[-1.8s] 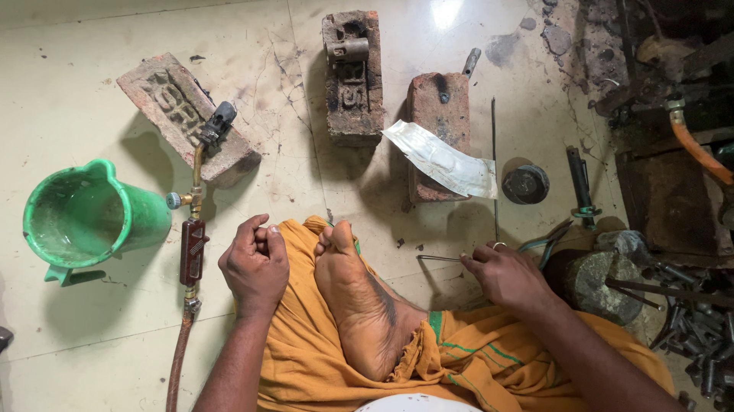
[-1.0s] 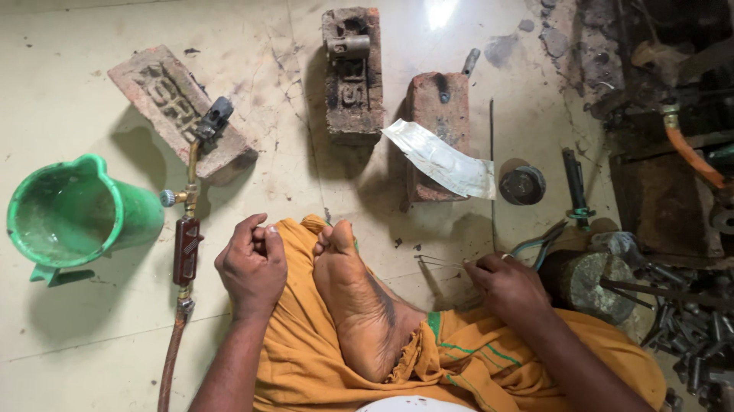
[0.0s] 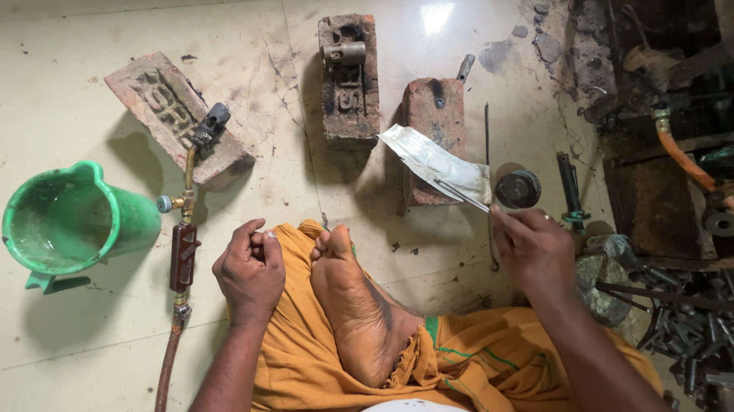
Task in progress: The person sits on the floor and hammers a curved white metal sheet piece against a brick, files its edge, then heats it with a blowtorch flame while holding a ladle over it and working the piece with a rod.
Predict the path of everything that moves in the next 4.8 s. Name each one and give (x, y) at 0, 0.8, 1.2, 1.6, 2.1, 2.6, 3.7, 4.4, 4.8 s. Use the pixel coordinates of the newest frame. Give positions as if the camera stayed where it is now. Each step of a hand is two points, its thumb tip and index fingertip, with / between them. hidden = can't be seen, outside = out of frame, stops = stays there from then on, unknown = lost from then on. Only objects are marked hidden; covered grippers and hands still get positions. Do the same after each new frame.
long metal tweezers: (468, 198) (515, 178) (534, 216) (511, 256) (542, 244) (547, 246) (420, 264) (461, 185) (455, 183)
small dark metal cup: (517, 189) (517, 189) (512, 192) (493, 242) stops
left hand: (268, 234)/(261, 222) (266, 235)/(259, 224) (256, 233)/(248, 223) (259, 232)/(253, 224) (257, 231)/(251, 222) (253, 227)/(247, 221) (251, 230)/(244, 221) (266, 234)/(260, 223) (268, 234)/(262, 223)
right hand: (497, 224)/(494, 211) (527, 202)/(531, 188) (544, 226)/(541, 217) (528, 264)/(522, 253) (550, 263)/(556, 251) (555, 267)/(561, 255) (441, 276)/(433, 266) (495, 215)/(485, 194) (490, 211)/(477, 190)

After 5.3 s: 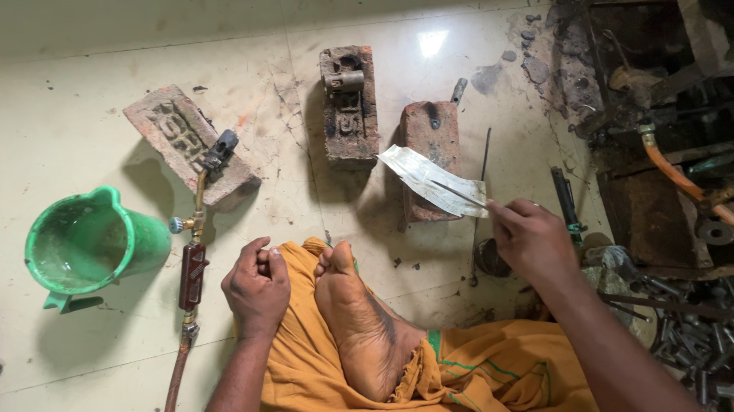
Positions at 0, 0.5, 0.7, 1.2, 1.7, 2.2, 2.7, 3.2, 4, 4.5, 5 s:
curved white metal sheet: (432, 183) (432, 183) (432, 183) (422, 181) (434, 197) (480, 388) (441, 239) outside outside outside outside
long metal tweezers: (464, 197) (523, 274) (429, 293) (424, 287) (424, 287) (424, 287) (424, 287) hidden hidden hidden hidden
left hand: (273, 252)/(267, 241) (265, 250)/(257, 241) (264, 247)/(257, 240) (269, 252)/(263, 243) (285, 246)/(270, 216) (365, 287)/(387, 241) (393, 248)/(399, 185) outside outside outside outside
right hand: (497, 221)/(489, 207) (536, 303)/(536, 287) (453, 307)/(456, 305) (449, 231)/(456, 163) (478, 239)/(469, 187) (479, 398)/(453, 355) (648, 402)/(677, 375) outside/(716, 402) outside outside outside

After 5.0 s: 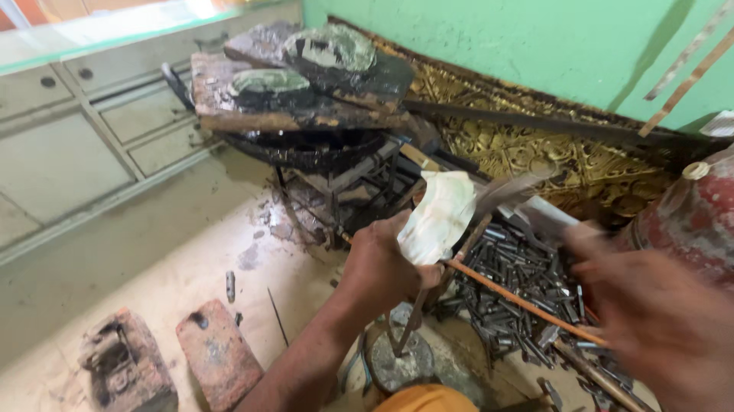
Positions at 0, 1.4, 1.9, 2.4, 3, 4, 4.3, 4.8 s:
dark-handled hammer: (537, 217) (509, 245) (510, 240) (509, 237) (498, 241) (512, 231) (543, 205) (520, 222)
left hand: (440, 270)/(429, 231) (434, 265)/(422, 232) (432, 264)/(416, 222) (433, 265)/(419, 218) (435, 267)/(425, 222) (431, 264)/(422, 225) stops
right hand: (577, 299)/(555, 254) (590, 328)/(540, 260) (583, 320)/(545, 250) (608, 333)/(556, 258) (584, 302)/(545, 245) (598, 327)/(551, 267) (579, 304)/(536, 231) (586, 324)/(545, 245)

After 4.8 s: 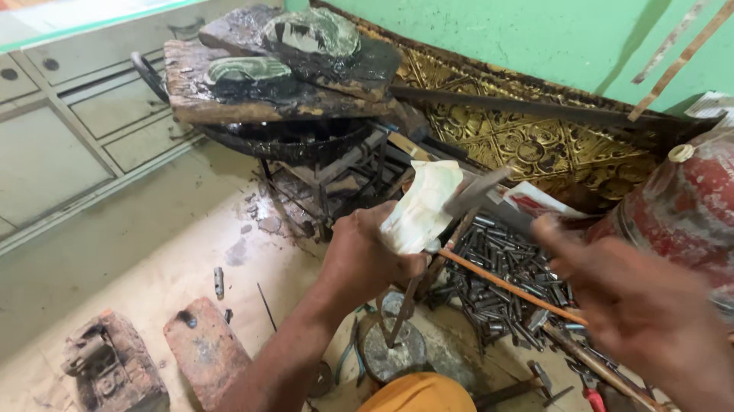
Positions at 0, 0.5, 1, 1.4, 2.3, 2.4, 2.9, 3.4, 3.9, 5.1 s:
curved white metal sheet: (423, 206) (426, 196) (389, 208) (173, 320) (234, 347) (233, 347) (197, 362) stops
long metal tweezers: hidden hidden hidden outside outside outside outside outside (343, 375) outside
dark-handled hammer: (510, 214) (600, 253) hidden hidden hidden hidden hidden hidden hidden hidden
left hand: (419, 260)/(411, 221) (423, 259)/(401, 192) (368, 298)/(342, 209) (179, 388)/(148, 325) (197, 392)/(221, 336) (199, 393)/(218, 334) outside outside outside outside
right hand: (576, 309)/(535, 233) (616, 292)/(663, 241) (481, 345)/(487, 304) (435, 371)/(434, 330) (437, 373)/(434, 335) (437, 371)/(434, 334) outside outside (363, 370)/(359, 359) (335, 372)/(338, 377)

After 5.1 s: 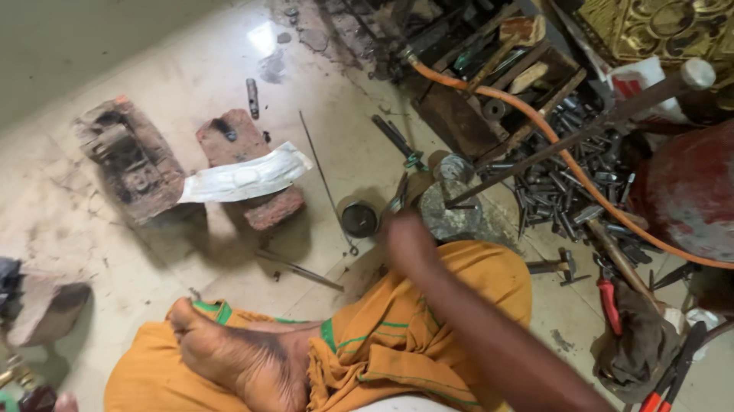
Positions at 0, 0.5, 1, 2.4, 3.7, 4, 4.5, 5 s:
blue-handled pliers: (398, 199) (402, 188) (405, 176) (378, 277) (383, 273) (383, 273) (413, 250) (392, 198)
brass gas blowtorch: (14, 372) (24, 384) (39, 382) (130, 268) (149, 259) (149, 259) (144, 269) (117, 367)
left hand: (67, 337)/outside (68, 340)/outside (56, 356)/(20, 358) (129, 238)/(115, 255) (132, 235)/(147, 256) (127, 238)/(139, 265) (140, 250)/(116, 254) (107, 361)/(107, 354)
right hand: (378, 222)/(378, 228) (371, 180)/(397, 162) (391, 145)/(405, 143) (378, 282)/(360, 263) (392, 275)/(372, 266) (393, 276)/(373, 267) (423, 242)/(412, 237) (411, 199)/(407, 190)

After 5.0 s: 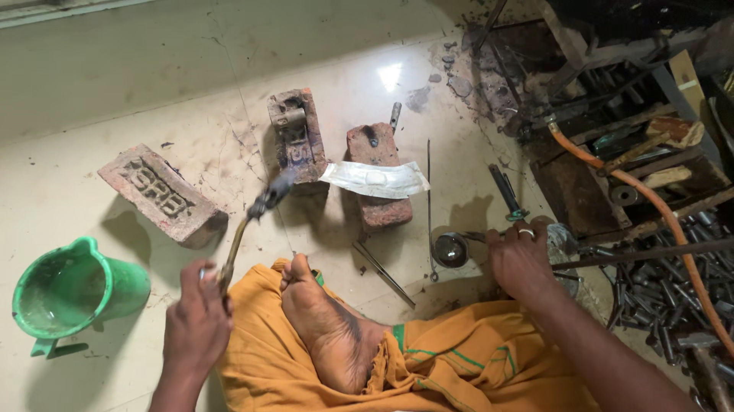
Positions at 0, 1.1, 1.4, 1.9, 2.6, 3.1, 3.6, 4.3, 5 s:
small dark metal cup: (450, 250) (314, 164) (309, 157) (316, 158) (320, 156) (319, 153) (322, 153) (329, 163) (358, 152)
blue-handled pliers: (482, 237) (354, 171) (345, 158) (347, 150) (353, 149) (353, 148) (355, 149) (361, 149) (388, 138)
brass gas blowtorch: (224, 278) (240, 294) (244, 289) (244, 290) (244, 291) (243, 291) (245, 290) (254, 286) (267, 285)
left hand: (216, 272)/(214, 268) (211, 290)/(237, 286) (214, 287)/(241, 283) (216, 287)/(244, 283) (214, 289)/(244, 286) (218, 289)/(244, 285) (224, 289)/(244, 284) (253, 288)/(252, 280) (278, 289)/(257, 274)
right hand: (497, 247)/(496, 237) (377, 179)/(390, 188) (373, 158)/(377, 171) (377, 172)/(379, 161) (372, 189)/(388, 166) (386, 173)/(392, 167) (388, 172)/(388, 153) (395, 162)/(384, 132) (418, 155)/(425, 151)

